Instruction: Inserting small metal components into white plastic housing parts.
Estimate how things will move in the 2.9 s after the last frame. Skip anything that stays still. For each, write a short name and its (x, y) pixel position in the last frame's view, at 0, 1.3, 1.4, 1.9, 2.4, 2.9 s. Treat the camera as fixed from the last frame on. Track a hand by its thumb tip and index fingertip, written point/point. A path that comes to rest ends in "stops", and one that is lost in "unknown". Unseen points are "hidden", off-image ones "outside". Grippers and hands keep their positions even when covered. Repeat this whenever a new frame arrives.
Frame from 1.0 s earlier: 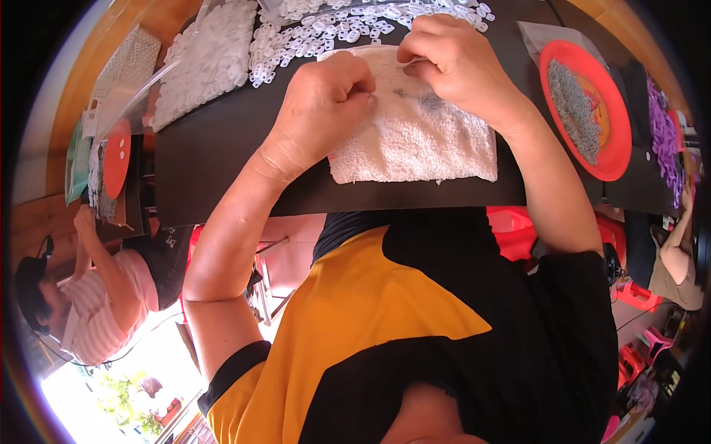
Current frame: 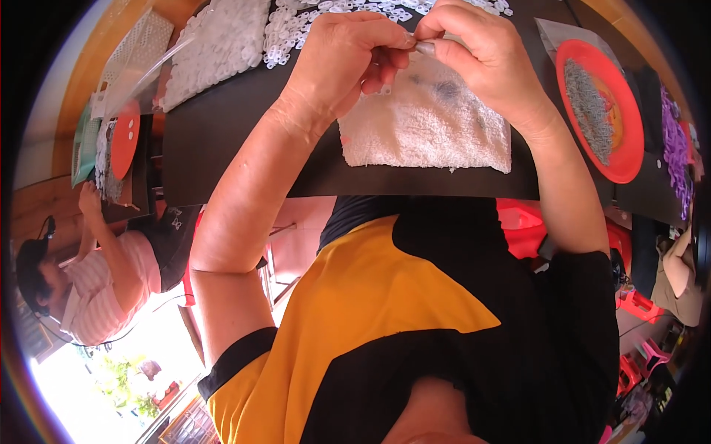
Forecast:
small white plastic housing: hidden (422, 50) (423, 47) (432, 40) (426, 24) (406, 26)
small metal component: (417, 43) (422, 36) (423, 33) (434, 22) (429, 17) (417, 27)
left hand: (405, 34)/(410, 47) (411, 36)/(427, 57) (418, 34)/(432, 58) (420, 28)/(442, 60) (415, 26)/(427, 28) (402, 27)/(407, 26)
right hand: (438, 42)/(444, 37) (435, 38)/(431, 30) (438, 36)/(435, 29) (443, 29)/(440, 21) (442, 20)/(441, 13) (429, 31)/(427, 23)

